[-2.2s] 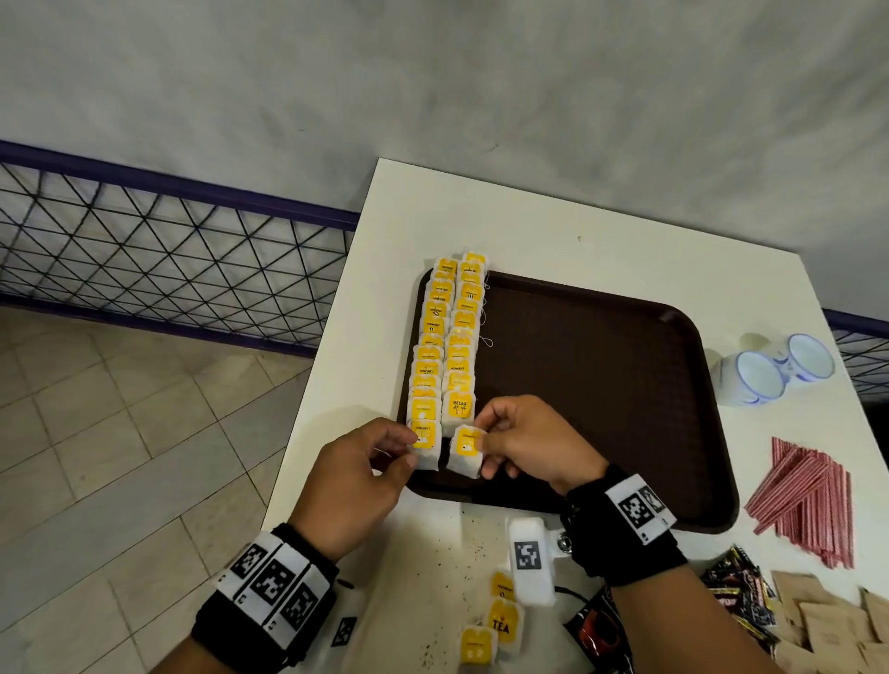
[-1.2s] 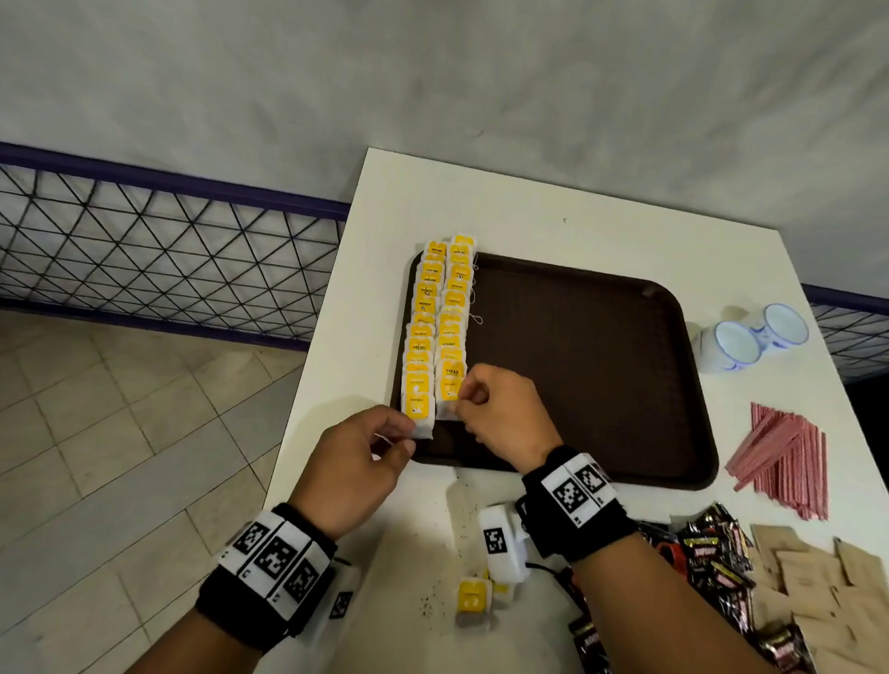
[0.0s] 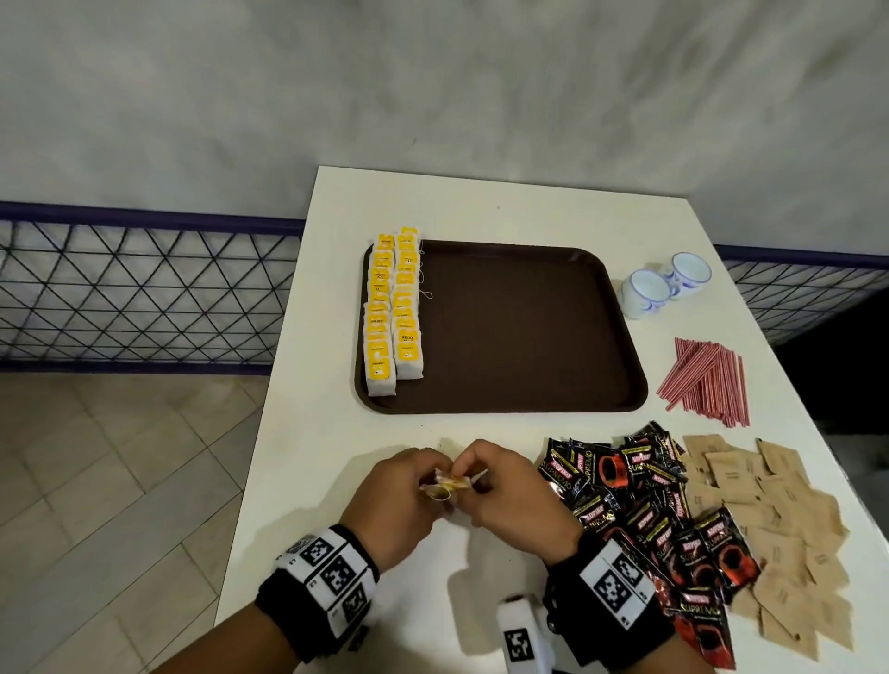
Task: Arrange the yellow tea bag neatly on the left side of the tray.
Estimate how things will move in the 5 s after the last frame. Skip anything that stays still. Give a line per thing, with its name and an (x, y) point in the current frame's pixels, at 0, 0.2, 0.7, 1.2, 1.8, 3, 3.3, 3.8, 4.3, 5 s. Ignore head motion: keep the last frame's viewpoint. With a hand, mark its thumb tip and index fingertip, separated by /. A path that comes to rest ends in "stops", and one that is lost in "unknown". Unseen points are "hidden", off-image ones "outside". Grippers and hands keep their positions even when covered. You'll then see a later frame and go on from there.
yellow tea bag: hidden hidden hidden (404, 338) (405, 333) (392, 341) (390, 337) (385, 327) stops
yellow tea bag: hidden hidden hidden hidden hidden (372, 372) (372, 371) (377, 360) (405, 339) (404, 372)
yellow tea bag: (444, 486) (432, 448) (404, 390) (392, 377) (389, 381) (356, 379) (356, 378) (359, 372) (365, 370) (368, 373)
left hand: (448, 507)/(458, 477) (446, 470)/(449, 438) (417, 400)/(420, 385) (405, 384)/(406, 361) (401, 385)/(405, 373) (368, 385)/(368, 376) (369, 384)/(370, 374) (369, 373)/(375, 362) (370, 364)/(376, 359) (362, 380)/(369, 361)
right hand: (449, 496)/(454, 483) (445, 439)/(453, 443) (420, 387)/(422, 375) (424, 358)/(424, 361) (411, 381)/(414, 362) (408, 363)/(413, 359) (409, 357)/(410, 352) (401, 338)/(410, 331) (413, 342)/(418, 344) (412, 372)/(417, 367)

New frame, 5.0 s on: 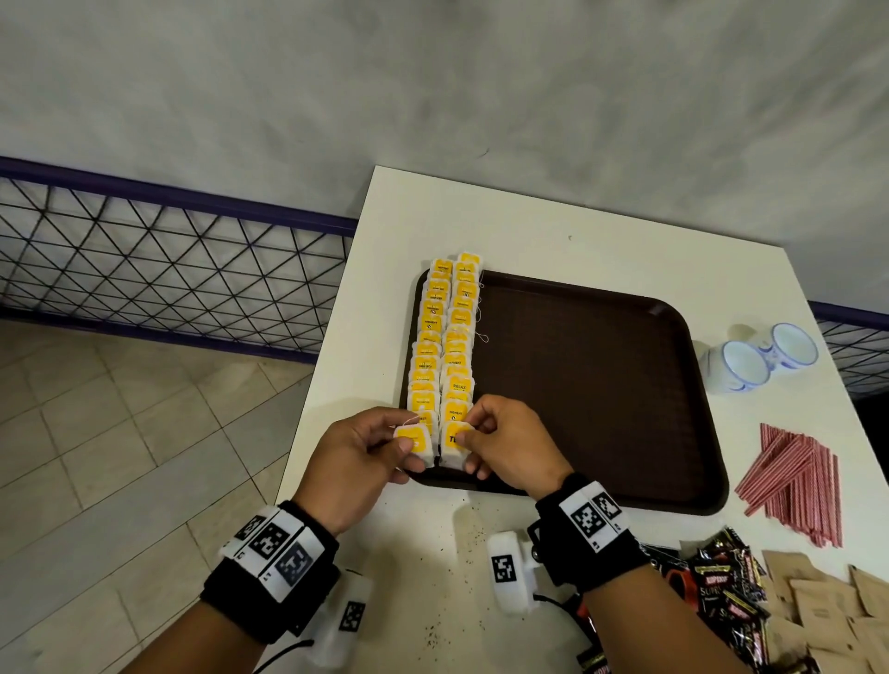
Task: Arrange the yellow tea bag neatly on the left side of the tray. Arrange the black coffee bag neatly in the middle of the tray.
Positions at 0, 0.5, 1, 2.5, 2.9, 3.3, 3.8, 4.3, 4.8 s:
yellow tea bag: (454, 442) (462, 425) hidden (460, 425) stops
yellow tea bag: (414, 442) (450, 450) stops
bunch of black coffee sachets: hidden hidden hidden (662, 590) (662, 582) (657, 572) (668, 565) (630, 517) (555, 450)
black coffee sachet: hidden hidden hidden hidden hidden hidden (720, 628) (685, 565) (599, 482)
left hand: (404, 443)/(415, 424) (446, 440)/(447, 437) (458, 450)/(462, 426) (661, 634)/(632, 554) (676, 631)/(652, 567) (657, 605)/(662, 565) (642, 562)/(652, 522) (628, 505)/(615, 475) (547, 435)/(545, 410)
right hand: (460, 435)/(466, 431) (468, 429)/(469, 427) (484, 417)/(490, 413) (689, 639)/(679, 550) (673, 610)/(669, 558) (682, 582)/(672, 553) (702, 578)/(694, 501) (645, 515)/(641, 461) (578, 450)/(583, 416)

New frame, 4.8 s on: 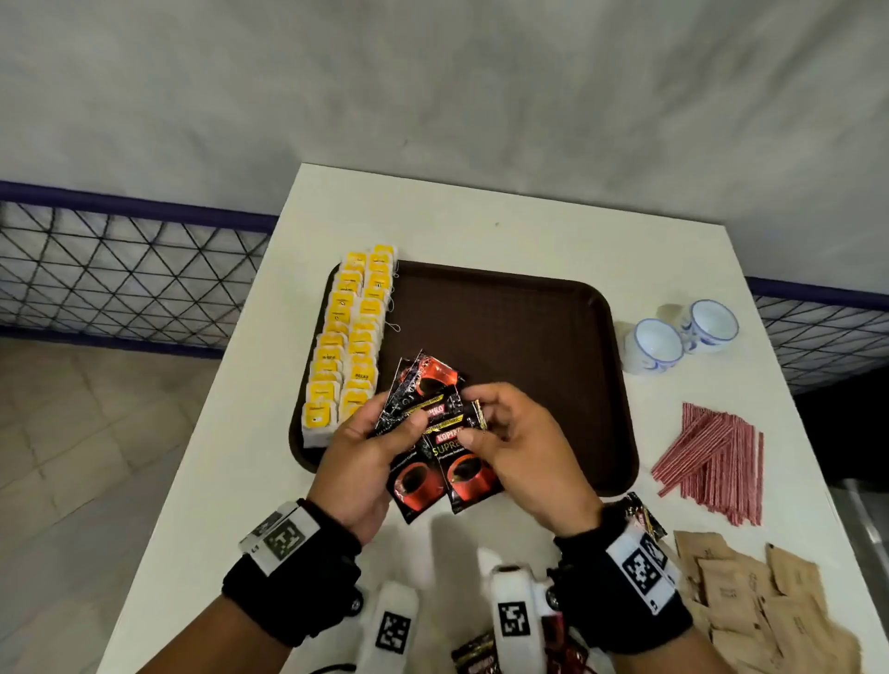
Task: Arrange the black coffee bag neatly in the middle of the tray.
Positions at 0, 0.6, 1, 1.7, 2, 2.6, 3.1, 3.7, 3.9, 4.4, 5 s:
bunch of black coffee sachets: (433, 434) (342, 381) (344, 362) (307, 343) (311, 343) (317, 348) (323, 345) (338, 355) (337, 356) (331, 362) (314, 365)
black coffee sachet: (464, 463) (281, 366) (266, 336) (385, 262) (385, 249) (380, 252) (363, 242) (329, 215) (313, 203) stops
left hand: (424, 419)/(429, 394) (334, 358)/(342, 341) (337, 348)/(341, 328) (295, 328)/(296, 310) (297, 331)/(298, 313) (304, 336)/(307, 319) (312, 332)/(315, 314) (342, 342)/(340, 314) (335, 341)/(336, 317) (326, 342)/(334, 324) (313, 345)/(323, 324)
right hand: (459, 433)/(460, 398) (370, 373)/(371, 365) (372, 365)/(367, 361) (437, 273)/(441, 269) (433, 262)/(429, 259) (428, 260)/(429, 254) (416, 242)/(419, 235) (363, 282)/(357, 278) (366, 285)/(348, 283) (355, 306)/(341, 302) (368, 310)/(354, 309)

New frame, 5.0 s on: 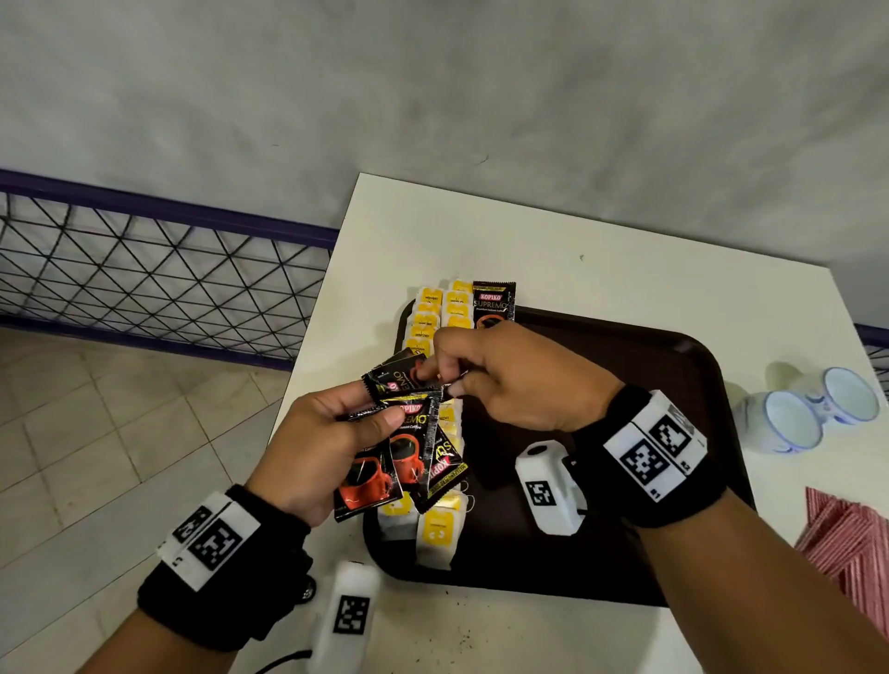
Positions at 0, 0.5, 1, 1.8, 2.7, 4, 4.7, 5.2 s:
bunch of black coffee sachets: (400, 445) (364, 427) (362, 439) (367, 443) (390, 442) (388, 467) (385, 476) (384, 477)
black coffee sachet: hidden (522, 324) (509, 335) (491, 334) (490, 334) (492, 315) stops
black coffee sachet: hidden hidden hidden hidden hidden (511, 336) (499, 340) (490, 345)
black coffee sachet: hidden (370, 364) (373, 376) (378, 382) (407, 380) (396, 375) stops
left hand: (398, 418)/(410, 393) (356, 418)/(368, 392) (358, 430)/(372, 403) (361, 436)/(374, 407) (381, 430)/(394, 403) (394, 432)/(410, 396) (387, 441)/(407, 405) (385, 442)/(405, 404)
right hand: (467, 378)/(455, 381) (528, 312)/(533, 303) (530, 328)/(522, 315) (514, 323)/(516, 322) (492, 312)/(485, 300) (522, 339)/(532, 325) (516, 355)/(523, 344) (510, 352)/(514, 348)

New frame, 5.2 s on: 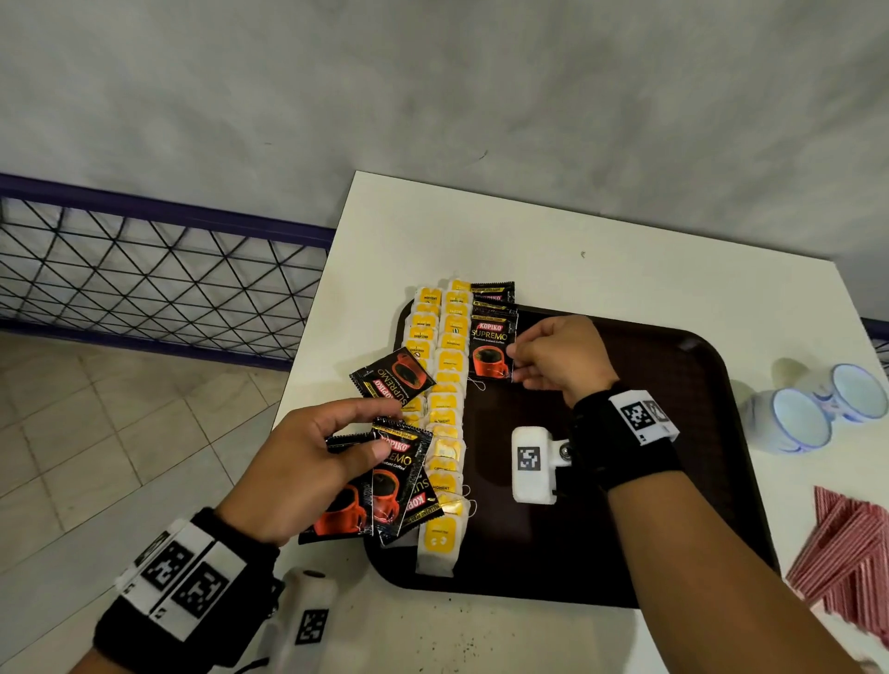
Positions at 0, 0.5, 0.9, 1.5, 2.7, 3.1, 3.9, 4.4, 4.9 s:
bunch of black coffee sachets: (383, 484) (383, 482) (389, 488) (383, 474) (388, 492) (394, 484) (390, 470) (420, 491) (437, 529)
black coffee sachet: (393, 378) (393, 378) (408, 379) (469, 313) (488, 382) (486, 381) (495, 377) stops
black coffee sachet: hidden hidden hidden hidden hidden hidden (468, 447) (471, 413) (535, 446)
black coffee sachet: hidden hidden hidden hidden hidden hidden (407, 458) (443, 484) (459, 523)
black coffee sachet: hidden hidden hidden hidden hidden hidden (360, 499) (388, 525) (397, 549)
left hand: (384, 447)/(404, 408) (384, 447)/(405, 409) (394, 451)/(419, 418) (381, 437)/(402, 401) (385, 456)/(403, 423) (391, 450)/(409, 417) (392, 428)/(403, 399) (427, 454)/(444, 405) (450, 483)/(478, 442)
right hand: (511, 352)/(515, 348) (509, 345)/(517, 350) (441, 349)/(409, 330) (493, 316)/(489, 312) (508, 384)/(514, 379) (507, 377)/(517, 373) (483, 437)/(488, 429) (502, 428)/(508, 421) (549, 415)/(564, 411)

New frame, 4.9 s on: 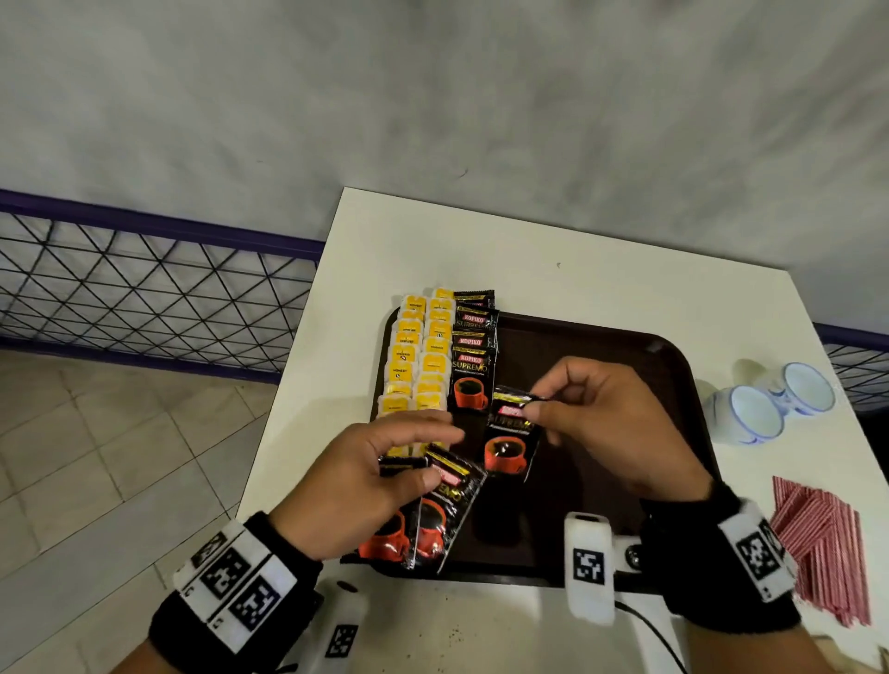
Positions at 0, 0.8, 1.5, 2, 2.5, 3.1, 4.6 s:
bunch of black coffee sachets: (422, 514) (385, 506) (386, 507) (392, 487) (426, 477) hidden hidden
black coffee sachet: (510, 434) (479, 408) (469, 397) (469, 398) (470, 377) stops
black coffee sachet: (443, 509) (403, 499) (404, 499) (411, 476) (445, 454) (477, 415) (462, 412)
black coffee sachet: (385, 534) (350, 532) (353, 531) (364, 515) (411, 495) (373, 493) (494, 435)
left hand: (434, 473)/(460, 433) (392, 469)/(411, 439) (391, 469)/(408, 436) (396, 453)/(411, 418) (421, 432)/(432, 392) (374, 437)/(387, 417) (381, 432)/(386, 425)
right hand: (525, 409)/(538, 405) (503, 404)/(504, 401) (493, 388)/(495, 391) (496, 380)/(501, 384) (460, 450)/(465, 450) (499, 415)/(503, 406) (516, 442)/(517, 435)

